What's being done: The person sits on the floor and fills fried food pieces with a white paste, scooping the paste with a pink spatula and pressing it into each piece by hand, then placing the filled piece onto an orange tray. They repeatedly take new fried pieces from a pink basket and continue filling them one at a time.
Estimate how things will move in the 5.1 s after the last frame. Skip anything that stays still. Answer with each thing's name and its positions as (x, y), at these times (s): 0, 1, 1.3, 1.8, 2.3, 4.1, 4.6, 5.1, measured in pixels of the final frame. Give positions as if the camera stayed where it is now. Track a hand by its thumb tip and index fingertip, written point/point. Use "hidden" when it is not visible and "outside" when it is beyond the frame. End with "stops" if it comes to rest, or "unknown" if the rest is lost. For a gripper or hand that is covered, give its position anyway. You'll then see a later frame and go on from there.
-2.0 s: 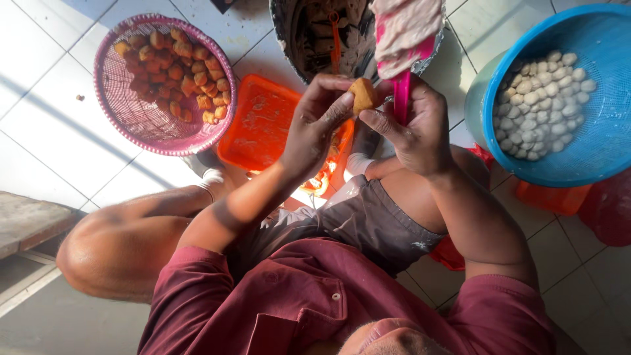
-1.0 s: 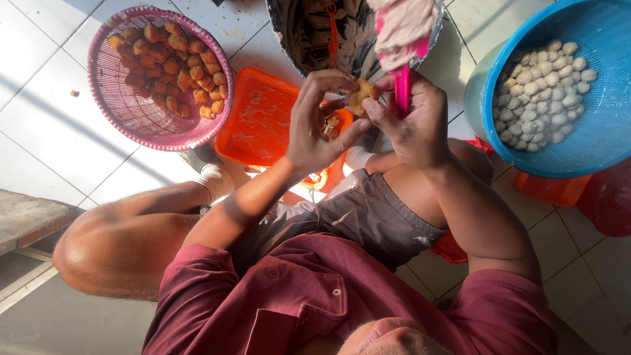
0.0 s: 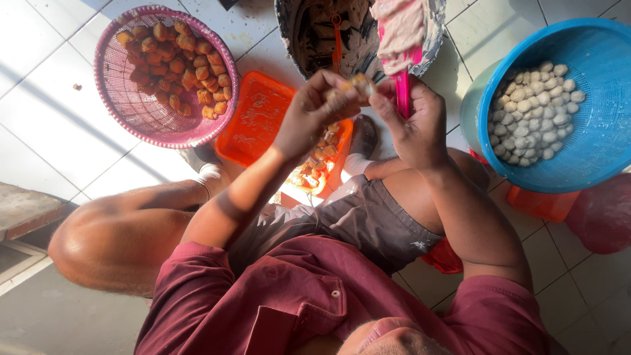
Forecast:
pink spatula: (401, 51) (385, 65) (384, 64) (344, 81) (374, 83) hidden hidden hidden
fried tofu piece: (355, 88) (328, 64) (300, 65) (296, 75) (296, 84) hidden hidden hidden
left hand: (346, 94)/(345, 89) (335, 96)/(327, 47) (315, 81)/(303, 55) (308, 80)/(293, 62) (306, 99)/(300, 90) (301, 58)/(262, 28) (296, 61)/(259, 14) (261, 66)/(246, 45)
right hand: (383, 96)/(378, 101) (395, 83)/(409, 82) (397, 87)/(408, 86) (370, 102)/(364, 109) (393, 95)/(380, 118) outside outside unknown

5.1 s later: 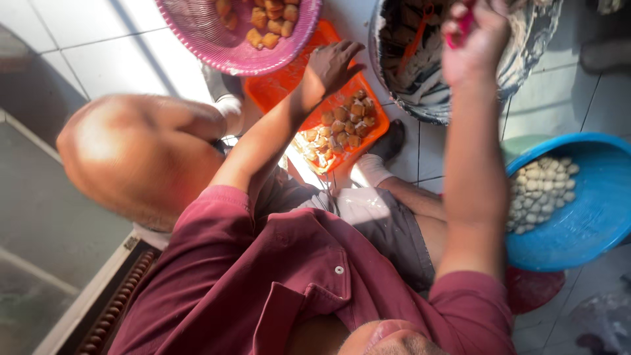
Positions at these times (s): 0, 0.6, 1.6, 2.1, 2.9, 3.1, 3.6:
pink spatula: hidden (559, 106) (501, 37) (507, 41) (519, 69) (484, 82) (519, 83)
fried tofu piece: hidden hidden outside (448, 84) (460, 84) (439, 47) (488, 83)
left hand: (375, 60)/(373, 32) outside outside (431, 92)/(435, 77) (445, 77)/(447, 78) (446, 50)/(448, 42) (465, 113)/(488, 0)

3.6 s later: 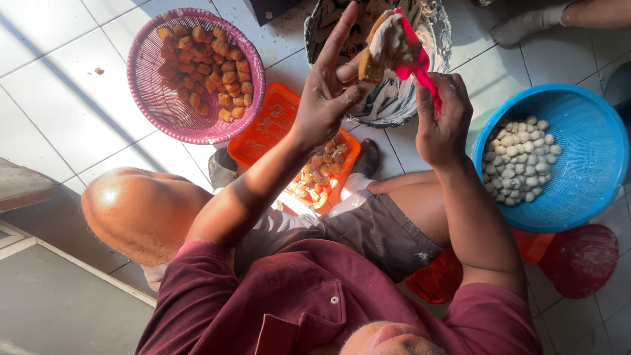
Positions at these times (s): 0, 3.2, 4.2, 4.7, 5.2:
pink spatula: (411, 57) (438, 75) (426, 84) (426, 85) (384, 87)
fried tofu piece: hidden hidden (389, 118) (381, 118) (345, 90)
left hand: (368, 85)/(346, 10) (287, 41)/(290, 36) (373, 114)/(376, 106) (377, 124)/(381, 108) (346, 82)/(348, 79)
right hand: (420, 86)/(418, 78) (410, 122)/(412, 118) (396, 128)/(393, 116) (389, 123)/(399, 113) (403, 111)/(376, 126)

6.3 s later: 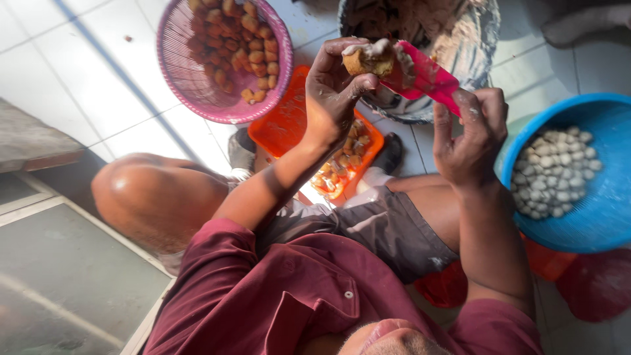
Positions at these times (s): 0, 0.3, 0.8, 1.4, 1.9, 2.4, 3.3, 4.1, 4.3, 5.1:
pink spatula: (430, 79) (419, 80) (450, 99) (477, 116) hidden hidden (481, 54) (530, 62) (524, 56) (472, 86)
fried tofu piece: (367, 60) (360, 61) (330, 139) hidden hidden hidden hidden hidden hidden hidden
left hand: (374, 82)/(356, 50) (370, 85)/(349, 46) (337, 151)/(343, 123) unknown
right hand: (438, 103)/(451, 97) (429, 106)/(426, 106) (457, 124)/(447, 141) (474, 102)/(466, 108) unknown

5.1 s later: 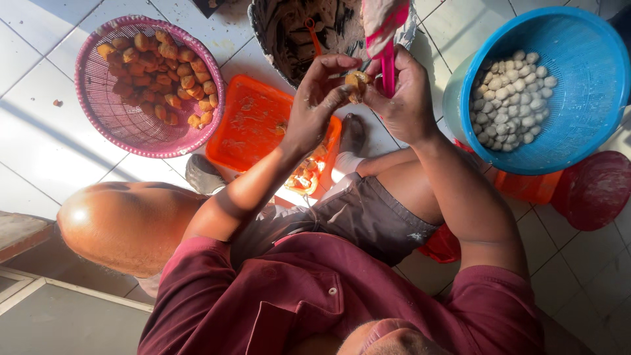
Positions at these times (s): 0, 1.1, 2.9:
pink spatula: (386, 41) (344, 40) (397, 34)
fried tofu piece: (356, 84) (310, 50) hidden
left hand: (346, 89)/(344, 63) (306, 61)/(289, 3) unknown
right hand: (356, 90)/(370, 70) (360, 59)/(356, 60) (405, 42)/(401, 36)

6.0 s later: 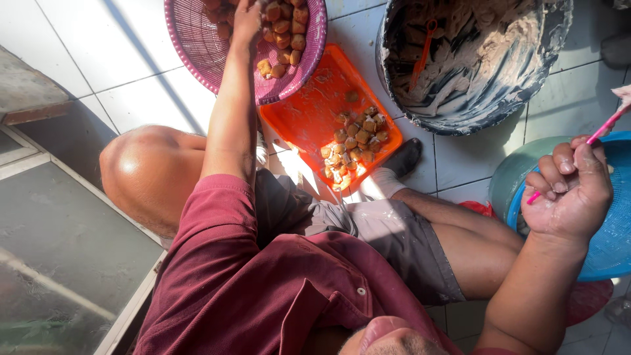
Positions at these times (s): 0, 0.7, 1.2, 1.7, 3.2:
pink spatula: (606, 126) (630, 113) outside (543, 119) (526, 124)
fried tofu piece: hidden hidden hidden (470, 141) (484, 103)
left hand: outside (303, 10)/outside outside (467, 142)/(466, 130) (458, 136)/(481, 67)
right hand: (585, 150)/(578, 158) (584, 143)/(582, 155) (574, 138)/(588, 142) (467, 158)/(493, 146) (525, 151)/(541, 142)

